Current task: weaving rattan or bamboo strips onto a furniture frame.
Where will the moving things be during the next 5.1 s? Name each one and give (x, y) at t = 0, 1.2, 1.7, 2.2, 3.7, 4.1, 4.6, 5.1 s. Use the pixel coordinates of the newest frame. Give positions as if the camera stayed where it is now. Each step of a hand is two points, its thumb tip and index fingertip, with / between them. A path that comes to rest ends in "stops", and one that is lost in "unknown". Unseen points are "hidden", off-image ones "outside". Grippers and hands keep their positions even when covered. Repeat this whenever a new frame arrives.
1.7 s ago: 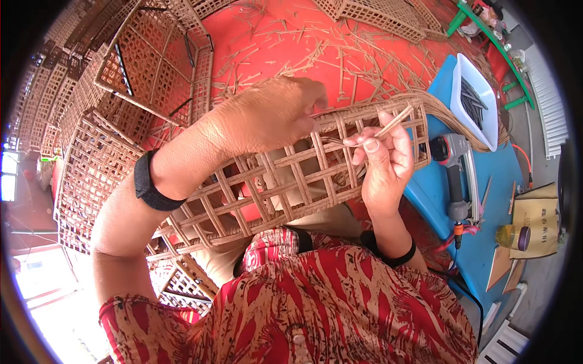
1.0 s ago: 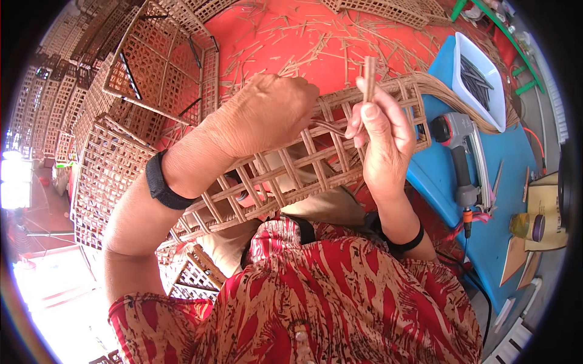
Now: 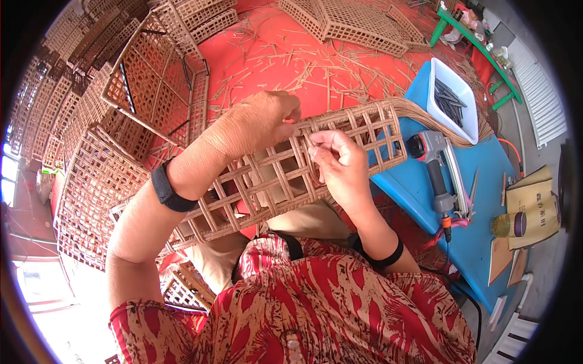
woven rattan furniture frame: (269, 177) (262, 182) (264, 171) (259, 180) (260, 184) (246, 182) (252, 179) (253, 183)
doubled rattan weaving strip: (312, 153) (317, 149) (314, 131) (308, 81) (324, 121) (320, 124) (323, 140) (323, 142)
left hand: (291, 125)/(294, 106) (297, 119)/(297, 121) (290, 87)/(288, 92) (279, 49)/(284, 59) (301, 125)/(310, 125) (300, 128)/(310, 130) (298, 141)/(305, 141) (293, 136)/(306, 136)
right hand: (312, 150)/(312, 143) (308, 145)/(316, 127) (318, 118)/(329, 96) (299, 97)/(303, 80) (316, 120)/(316, 117) (323, 120)/(319, 116) (322, 126)/(313, 115) (319, 129)/(311, 122)

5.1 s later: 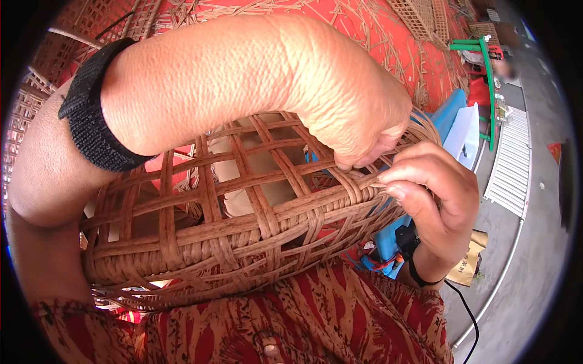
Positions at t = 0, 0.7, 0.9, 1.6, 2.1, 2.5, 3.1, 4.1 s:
woven rattan furniture frame: (255, 209) (244, 196) (241, 202) (231, 195) (241, 44) (235, 3) outside outside
doubled rattan weaving strip: (373, 182) (403, 170) (389, 179) (370, 116) (344, 85) outside outside outside
left hand: (347, 164)/(358, 163) (335, 151)/(340, 145) (342, 158)/(346, 154) (337, 143)/(320, 110) (257, 45)/outside outside outside outside
right hand: (392, 185)/(391, 174) (394, 200)/(419, 150) (380, 180)/(395, 158) (352, 124)/(350, 123) (452, 1)/outside (301, 14)/(304, 3) outside outside

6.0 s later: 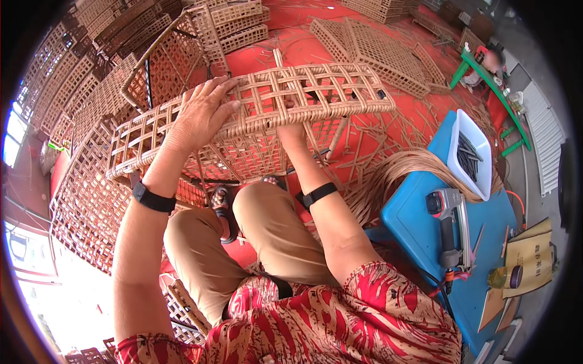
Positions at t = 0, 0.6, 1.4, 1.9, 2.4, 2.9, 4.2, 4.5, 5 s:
woven rattan furniture frame: (255, 118) (258, 116) (252, 120) (250, 122) (249, 124) (244, 133) (236, 117) stops
doubled rattan weaving strip: (287, 96) (287, 94) (289, 94) (294, 94) (298, 167) (287, 180) (274, 125) (268, 113) (263, 152)
left hand: (235, 104)/(232, 80) (235, 103)/(232, 79) (236, 103)/(231, 79) (236, 101)/(234, 76) (238, 98)/(234, 75) (267, 159)/(266, 156) (277, 88)/(273, 83) (270, 124)/(268, 124) (262, 176)/(256, 175)
right hand: (275, 105)/(283, 95) (268, 101)/(276, 92) (269, 98)/(279, 85) (278, 77)/(266, 68) (306, 230)/(307, 227) (304, 234)/(306, 231) (285, 59)/(292, 52) (286, 53)/(292, 47) (284, 51)/(291, 48)

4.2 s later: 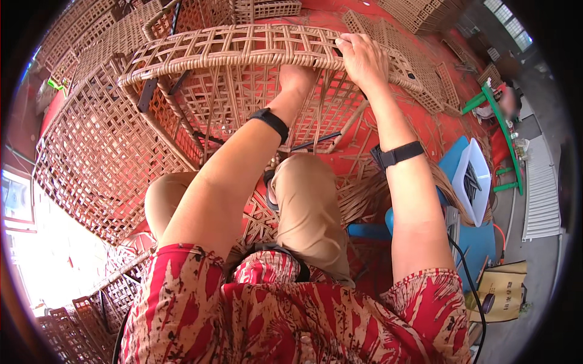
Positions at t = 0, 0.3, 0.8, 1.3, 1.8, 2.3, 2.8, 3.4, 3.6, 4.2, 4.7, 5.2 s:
woven rattan furniture frame: (264, 82) (263, 80) (261, 80) (259, 75) (263, 76) (260, 83) (270, 89) (268, 95) (272, 100) (276, 97) (300, 114) (283, 96)
doubled rattan weaving strip: (301, 100) (295, 87) (276, 124) (284, 92) (273, 129) (291, 96) (306, 106) (305, 127) (306, 129) (311, 117) (313, 130) (308, 135)
left hand: (313, 65)/(309, 59) (294, 98)/(291, 98) (270, 148)/(262, 145) (310, 50)/(304, 46) (248, 185)/(244, 186) (318, 59)/(309, 50) (320, 50)/(311, 41) (325, 72)/(318, 62) (313, 76)/(310, 65) (309, 79)/(308, 68) (327, 90)/(327, 79) (317, 99)/(320, 83)
right hand: (340, 40)/(345, 35) (340, 35)/(344, 31) (338, 31)/(343, 31) (339, 33)/(343, 31) (340, 35)/(344, 33) (341, 38)/(345, 35) (340, 35)/(345, 39) (356, 53)/(355, 53) (380, 109)/(375, 105) (299, 126)/(297, 132) (305, 148)/(301, 157) (327, 149)/(332, 141)

